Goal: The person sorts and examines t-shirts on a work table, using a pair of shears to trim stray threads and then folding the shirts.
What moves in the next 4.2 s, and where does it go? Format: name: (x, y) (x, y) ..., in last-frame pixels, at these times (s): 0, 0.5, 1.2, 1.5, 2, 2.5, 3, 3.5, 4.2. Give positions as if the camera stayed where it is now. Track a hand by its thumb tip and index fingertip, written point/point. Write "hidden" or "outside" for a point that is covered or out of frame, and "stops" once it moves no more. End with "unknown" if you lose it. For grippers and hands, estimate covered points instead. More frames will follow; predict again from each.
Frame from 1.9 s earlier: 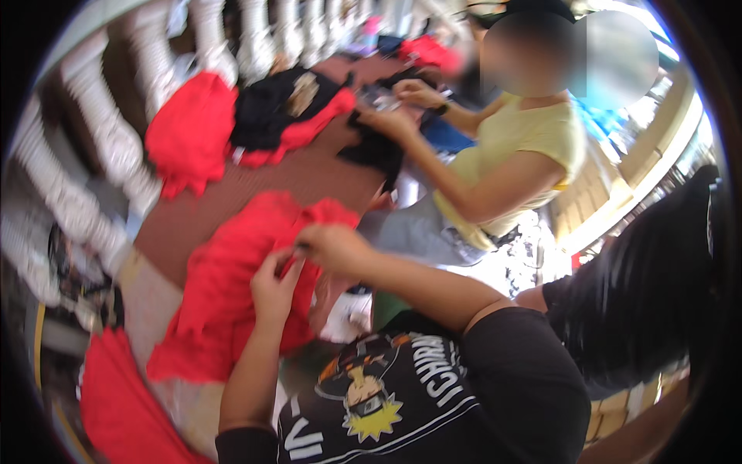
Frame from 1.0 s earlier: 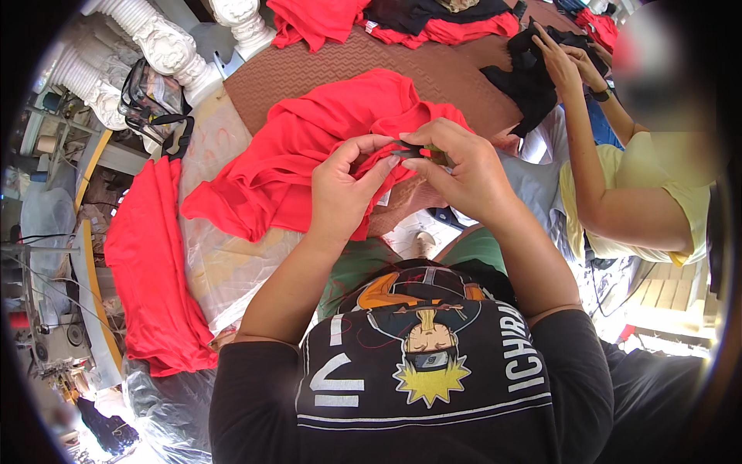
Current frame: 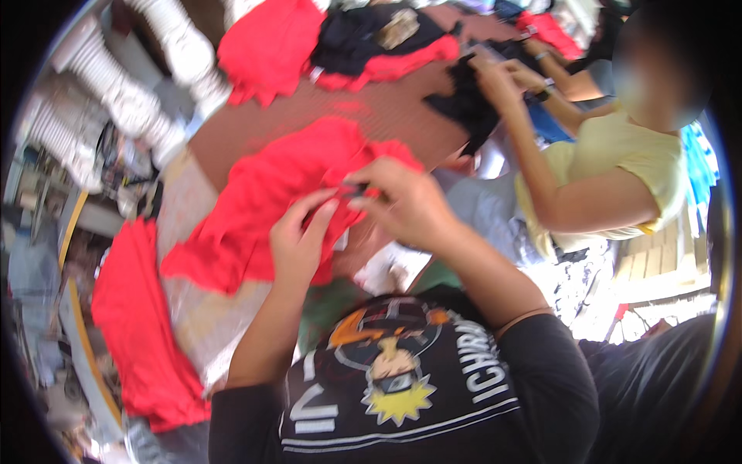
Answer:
red sleeveless t-shirt: (272, 197) (297, 186) (290, 206) (295, 205) (274, 195) (263, 196) (220, 212) (218, 193) (251, 193)
yellow-green thread snips: (359, 189) (423, 168) (397, 154) (423, 152) (416, 146) (411, 141) (408, 138) stops
left hand: (330, 205)/(329, 194) (315, 197)/(310, 188) (203, 177)/(190, 164) (213, 189)/(203, 187) (87, 256)/(97, 222) (173, 246)/(188, 242) (112, 236)/(116, 221) (74, 211)/(82, 198) (153, 300)/(152, 298)
right hand: (359, 205)/(357, 181) (380, 177)/(395, 118) (385, 157)/(388, 145) (412, 159)/(422, 156) (506, 93)/(488, 61) (397, 143)/(401, 131) (339, 126)/(332, 128) (341, 24)/(333, 29) (387, 156)/(389, 155)

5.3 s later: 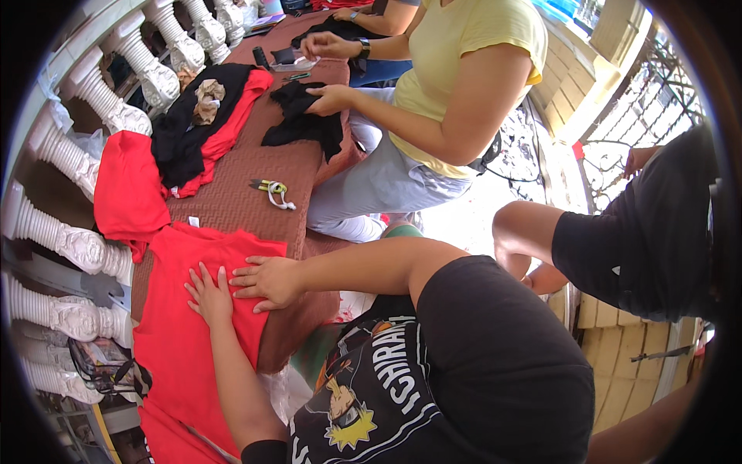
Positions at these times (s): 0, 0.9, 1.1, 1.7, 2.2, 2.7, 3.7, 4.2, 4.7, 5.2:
red sleeveless t-shirt: (191, 325) (191, 325) (191, 325) (191, 325) (194, 338) (209, 363) outside outside stops
left hand: (223, 270)/(200, 264) (221, 283)/(205, 275) (226, 289)/(208, 279) (235, 350)/(208, 349) (232, 427)/(219, 445) (246, 443)/(253, 447) outside outside unknown

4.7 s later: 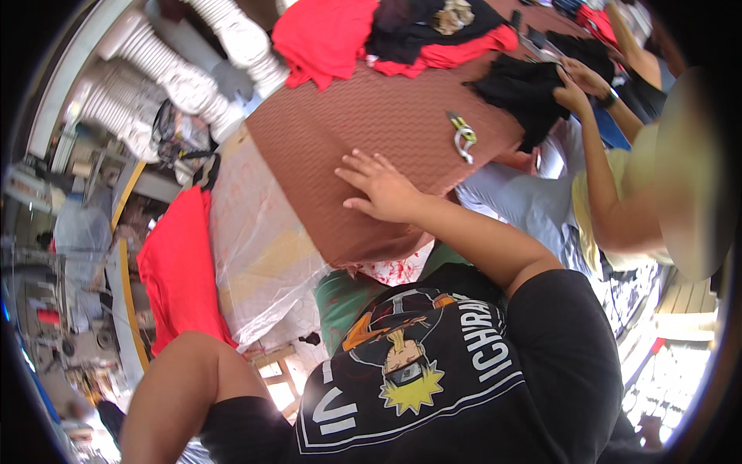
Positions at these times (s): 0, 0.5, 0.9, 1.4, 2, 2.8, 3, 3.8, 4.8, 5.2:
red sleeveless t-shirt: (180, 267) (180, 267) (180, 267) (180, 267) (180, 267) (180, 267) (172, 292) (176, 294) (184, 287) (184, 287)
left hand: outside (342, 441)/(373, 437) outside (414, 215)/(404, 193) (345, 212)/(328, 191) (213, 226)/(208, 209) (201, 223)/(193, 212) (214, 226)/(206, 215) (217, 214)/(206, 216) (267, 201)/(255, 208)
right hand: (349, 205)/(341, 170) (381, 191)/(380, 162) (412, 187)/(397, 158) (410, 183)/(388, 154) (373, 179)/(368, 149) (378, 175)/(370, 147) (378, 174)/(370, 147) unknown

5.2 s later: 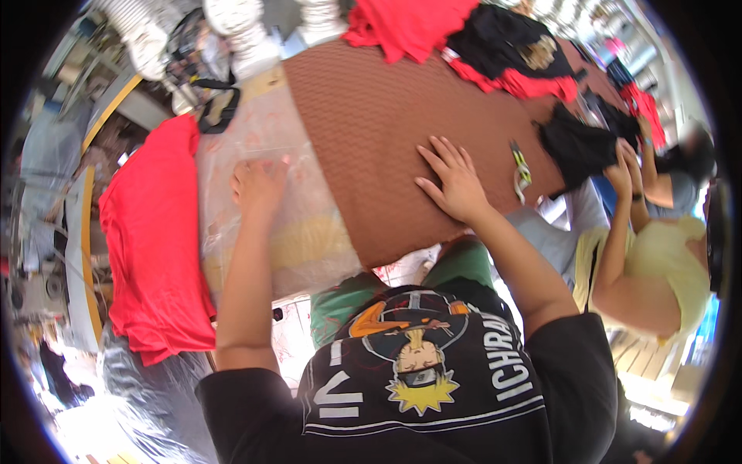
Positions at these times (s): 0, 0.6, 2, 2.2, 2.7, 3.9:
yellow-green thread snips: (518, 159) (518, 159) (456, 126) (399, 135) (369, 142) (343, 138)
left hand: (285, 164)/(264, 167) (349, 238)/(342, 238) (451, 263)/(445, 226) (418, 251)/(408, 207) (423, 249)/(410, 207) (301, 126)/(276, 124)
right hand: (420, 181)/(424, 149) (433, 192)/(443, 158) (463, 127)/(462, 121) (402, 133)/(405, 126) (385, 143)/(386, 136) (362, 144)/(368, 143)

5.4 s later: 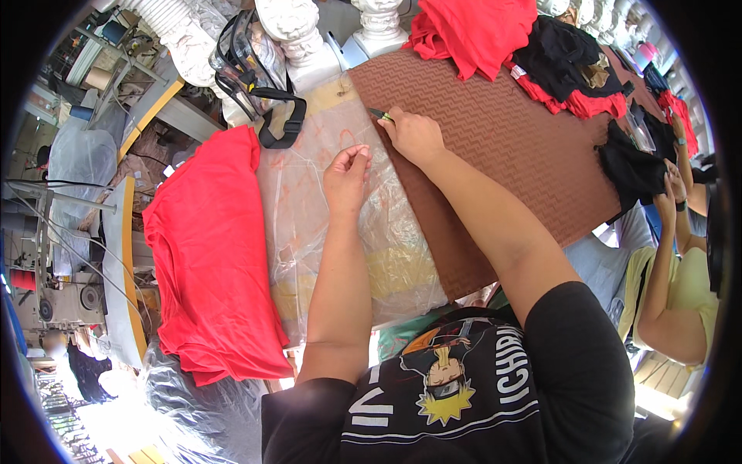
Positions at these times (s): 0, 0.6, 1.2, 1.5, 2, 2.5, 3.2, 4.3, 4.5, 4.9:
yellow-green thread snips: (384, 117) (439, 163) (449, 179) (481, 183) (497, 167) (499, 171) (414, 194) (440, 228) (439, 210) (452, 197)
left hand: (364, 149)/(366, 147) (333, 193)/(336, 192) (371, 319)/(363, 316) (428, 208)/(399, 188) (416, 250)/(409, 257) (403, 241)/(401, 247) (406, 240)/(405, 242) (400, 245)/(400, 245) (406, 320)/(405, 318) (418, 272)/(405, 272)
right hand: (382, 123)/(398, 122) (435, 170)/(444, 172) (446, 189)/(453, 184) (480, 193)/(485, 188) (495, 173)/(498, 175) (493, 183)/(496, 177) (425, 205)/(410, 186) (449, 237)/(433, 218) (447, 219)/(435, 197) (454, 205)/(448, 182)

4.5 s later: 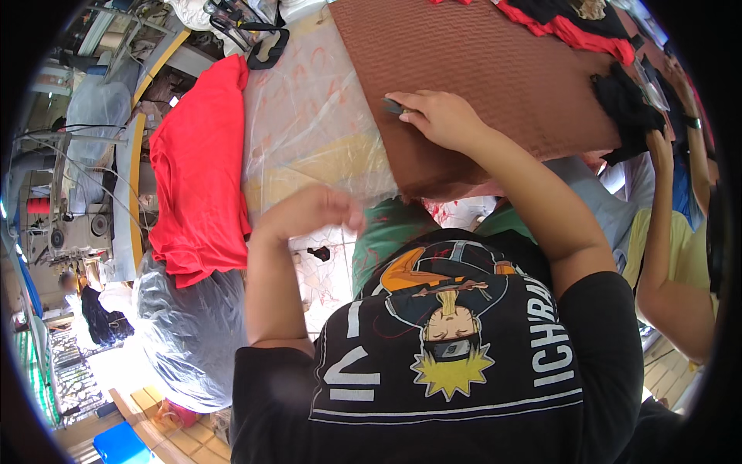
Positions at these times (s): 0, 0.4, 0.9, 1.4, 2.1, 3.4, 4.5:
yellow-green thread snips: (398, 108) (411, 96) (417, 95) stops
left hand: (357, 211)/(359, 213) (372, 164)/(363, 167) (361, 198)/(354, 196) (368, 188)/(354, 184) (357, 173)/(343, 176) (402, 189)/(389, 191) (390, 155)/(377, 156)
right hand: (405, 116)/(394, 96) (413, 103)/(408, 84) (416, 104)/(411, 85) stops

